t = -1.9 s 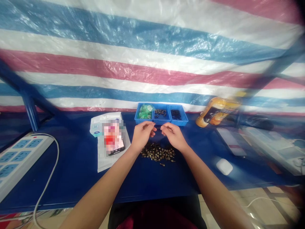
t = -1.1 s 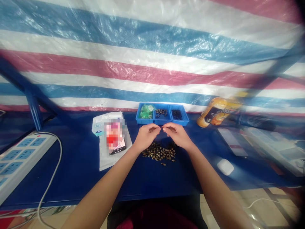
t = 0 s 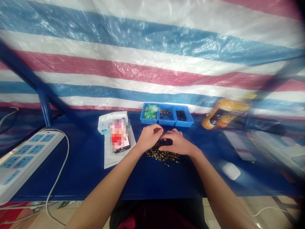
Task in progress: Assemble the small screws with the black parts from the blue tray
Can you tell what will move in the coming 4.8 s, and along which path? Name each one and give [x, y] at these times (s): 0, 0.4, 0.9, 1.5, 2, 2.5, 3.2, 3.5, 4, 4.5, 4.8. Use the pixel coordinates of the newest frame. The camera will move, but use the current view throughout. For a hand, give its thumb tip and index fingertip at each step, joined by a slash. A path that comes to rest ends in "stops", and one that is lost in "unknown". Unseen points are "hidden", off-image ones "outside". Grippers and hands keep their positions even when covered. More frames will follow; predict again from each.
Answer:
small black ring: hidden hidden [162, 139] [166, 131] [169, 127] hidden hidden hidden hidden hidden hidden
left hand: [162, 130]/[164, 132] [162, 130]/[164, 132] [162, 130]/[164, 131] [166, 131]/[167, 132] [163, 130]/[163, 130] [162, 130]/[162, 130] [163, 131]/[164, 132] [164, 131]/[165, 132] [164, 128]/[164, 130] [159, 125]/[160, 127] [159, 125]/[160, 127]
right hand: [160, 150]/[159, 142] [159, 147]/[159, 147] [162, 139]/[162, 141] [166, 132]/[165, 134] [171, 128]/[171, 128] [176, 124]/[180, 131] [165, 133]/[163, 133] [166, 131]/[165, 132] [181, 118]/[183, 118] [163, 142]/[160, 142] [158, 145]/[156, 145]

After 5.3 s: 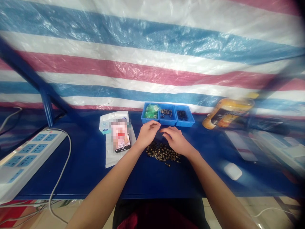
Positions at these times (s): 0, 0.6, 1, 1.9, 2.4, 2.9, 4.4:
left hand: [160, 125]/[162, 127] [167, 130]/[167, 129] [168, 131]/[169, 131] [168, 133]/[165, 135] [161, 128]/[161, 130] [161, 128]/[161, 130] [162, 130]/[163, 131]
right hand: [165, 135]/[160, 135] [174, 124]/[174, 125] [168, 127]/[169, 131] [170, 127]/[173, 135] [175, 128]/[173, 130] [171, 152]/[171, 149] [172, 147]/[175, 148]

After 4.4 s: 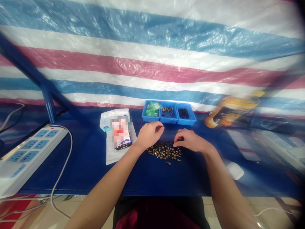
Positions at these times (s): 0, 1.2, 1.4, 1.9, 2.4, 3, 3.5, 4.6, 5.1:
left hand: [163, 128]/[164, 129] [167, 128]/[166, 131] [162, 124]/[161, 127] [160, 123]/[160, 126] [160, 124]/[160, 127] [160, 125]/[161, 128] [160, 125]/[161, 128] [170, 132]/[172, 133] [167, 126]/[168, 131]
right hand: [173, 145]/[176, 146] [171, 126]/[172, 132] [172, 125]/[173, 122] [163, 157]/[165, 150] [162, 157]/[163, 151] [163, 146]/[163, 148] [163, 144]/[164, 148] [170, 129]/[168, 131] [173, 124]/[170, 123]

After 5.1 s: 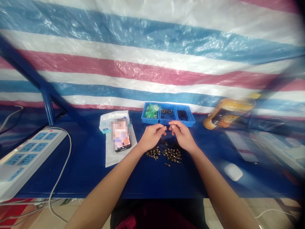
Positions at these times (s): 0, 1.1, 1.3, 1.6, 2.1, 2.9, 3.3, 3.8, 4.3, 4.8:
right hand: [172, 126]/[169, 125] [176, 121]/[176, 130] [176, 122]/[175, 128] [174, 123]/[174, 128] [173, 124]/[173, 124] [167, 131]/[166, 133] [168, 130]/[166, 132] [168, 132]/[165, 133] [169, 133]/[167, 136] [169, 133]/[168, 135]

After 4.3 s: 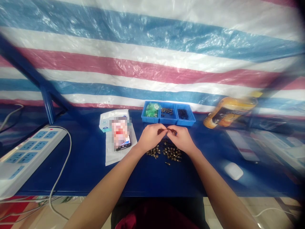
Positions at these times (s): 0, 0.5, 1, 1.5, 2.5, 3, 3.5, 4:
right hand: [169, 132]/[167, 135] [170, 132]/[168, 134] [170, 130]/[163, 130] [169, 131]/[164, 131] [168, 132]/[166, 135] stops

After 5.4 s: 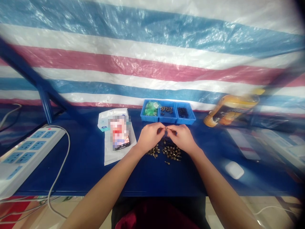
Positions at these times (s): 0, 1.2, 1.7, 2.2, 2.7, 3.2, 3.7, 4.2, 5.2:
right hand: [169, 130]/[166, 133] [169, 131]/[167, 135] [169, 131]/[167, 135] [169, 131]/[165, 133] [169, 128]/[166, 131] [169, 127]/[166, 130] [170, 125]/[171, 132] [173, 121]/[172, 124] [168, 137]/[165, 139]

